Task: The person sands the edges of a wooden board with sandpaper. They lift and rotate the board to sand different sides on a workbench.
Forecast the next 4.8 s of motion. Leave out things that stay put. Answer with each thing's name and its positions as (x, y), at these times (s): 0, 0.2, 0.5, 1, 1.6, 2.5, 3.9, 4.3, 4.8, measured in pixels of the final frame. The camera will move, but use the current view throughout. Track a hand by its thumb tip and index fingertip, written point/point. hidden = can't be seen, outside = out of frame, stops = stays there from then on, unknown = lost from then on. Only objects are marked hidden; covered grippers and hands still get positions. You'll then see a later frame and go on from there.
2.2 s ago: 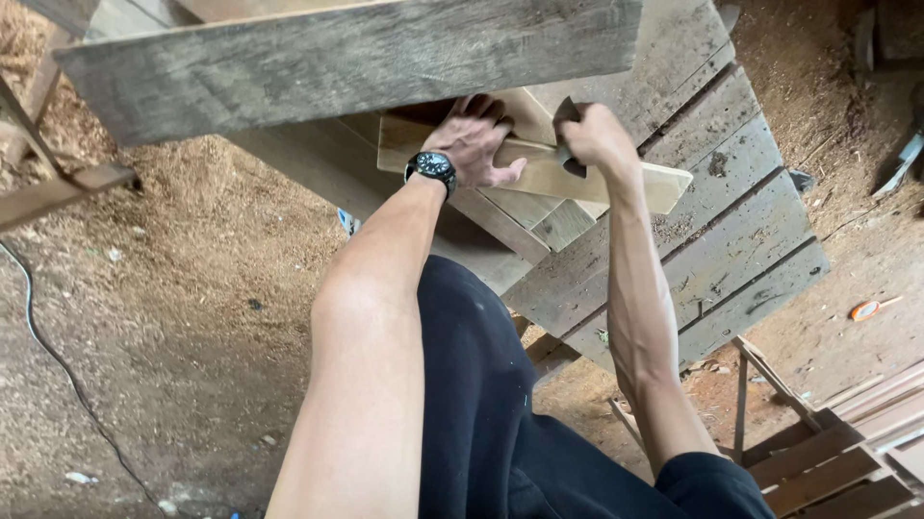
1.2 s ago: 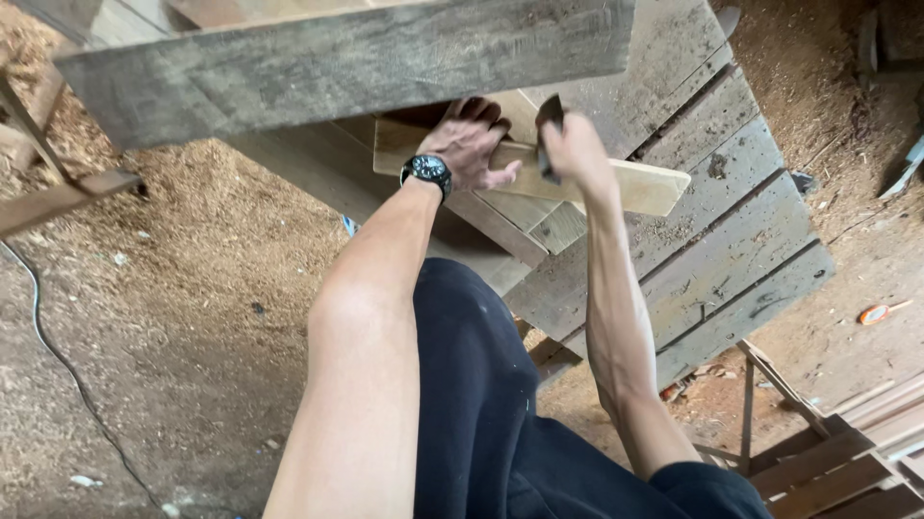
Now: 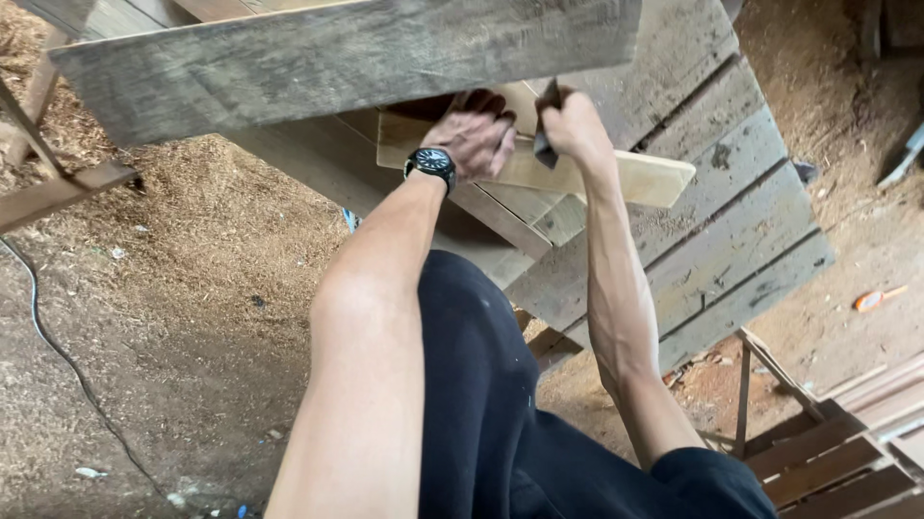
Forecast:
dark gray sandpaper sheet: (546, 124) (542, 147) (542, 140) (546, 122) (548, 129) (539, 136) (542, 133) (536, 129) (543, 135)
right hand: (547, 112)/(543, 127) (539, 129)/(542, 145) (538, 130)/(542, 143) (547, 108)/(552, 116) (546, 109)/(546, 118) (533, 130)/(538, 141) (538, 114)/(540, 132) stops

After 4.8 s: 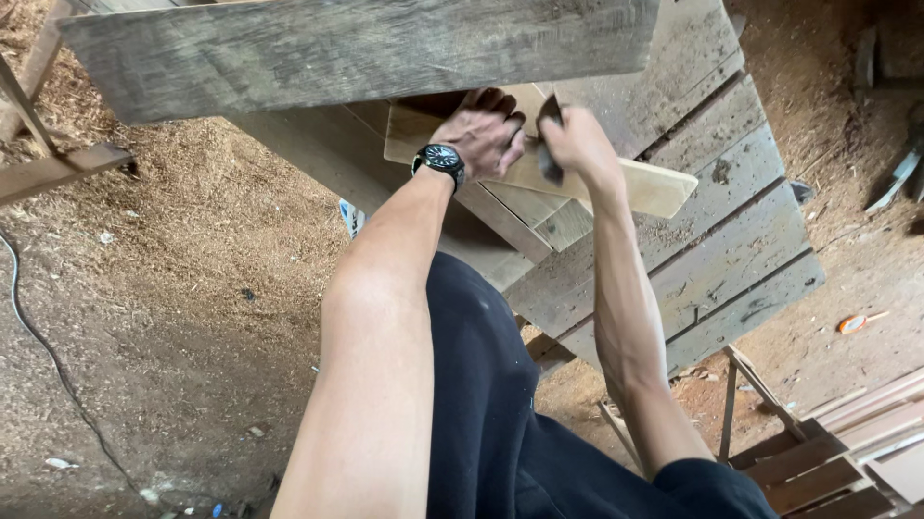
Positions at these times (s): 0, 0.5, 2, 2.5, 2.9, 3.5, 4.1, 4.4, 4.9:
dark gray sandpaper sheet: (549, 138) (547, 150) (555, 130) (538, 152) (521, 160) (548, 133) (538, 140) (535, 153) (543, 137)
left hand: (509, 147)/(502, 148) (519, 137)/(509, 126) (519, 148)/(511, 139) (521, 134)/(519, 113) (509, 132)/(503, 122) (509, 127)/(507, 125) (502, 137)/(495, 141) stops
right hand: (543, 121)/(543, 140) (543, 131)/(543, 153) (554, 122)/(547, 143) (531, 143)/(525, 152) (520, 148)/(515, 158) (544, 117)/(541, 139) (536, 121)/(537, 139) (533, 125)/(534, 146) (542, 123)/(542, 149)

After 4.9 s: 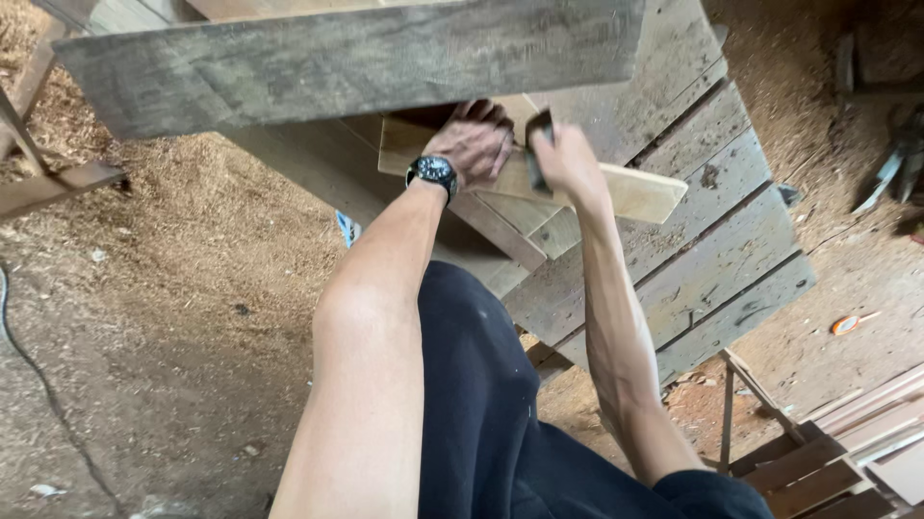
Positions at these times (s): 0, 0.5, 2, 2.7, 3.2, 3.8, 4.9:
light wooden board: (530, 173) (535, 165) (534, 146) (514, 153) (503, 143) (531, 129) (546, 192)
dark gray sandpaper sheet: (539, 147) (552, 136) (701, 206) (763, 247) (717, 233) (652, 152) (646, 234)
left hand: (500, 147)/(495, 146) (503, 145)/(501, 144) (506, 101)/(504, 95) (489, 107)/(486, 102) (469, 101)/(470, 94) (507, 127)/(509, 96) (487, 198)/(529, 155)
right hand: (538, 134)/(538, 159) (548, 122)/(550, 147) (699, 197)/(695, 203) (756, 234)/(764, 220) (743, 226)/(732, 204) (682, 156)/(673, 147) (672, 239)/(663, 224)

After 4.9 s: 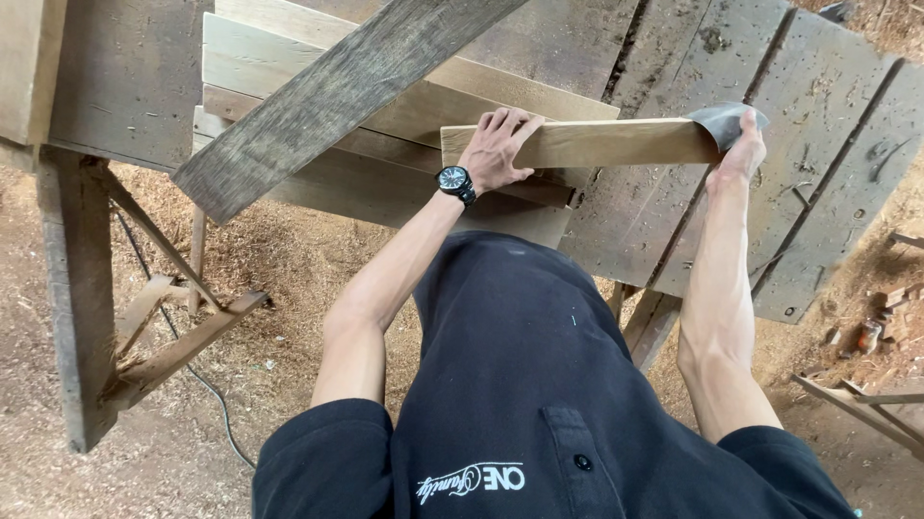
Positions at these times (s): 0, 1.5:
light wooden board: (585, 143) (604, 134)
dark gray sandpaper sheet: (725, 125) (756, 116)
left hand: (529, 174)/(538, 115) (513, 134)/(491, 125)
right hand: (756, 111)/(739, 105) (788, 101)/(772, 105)

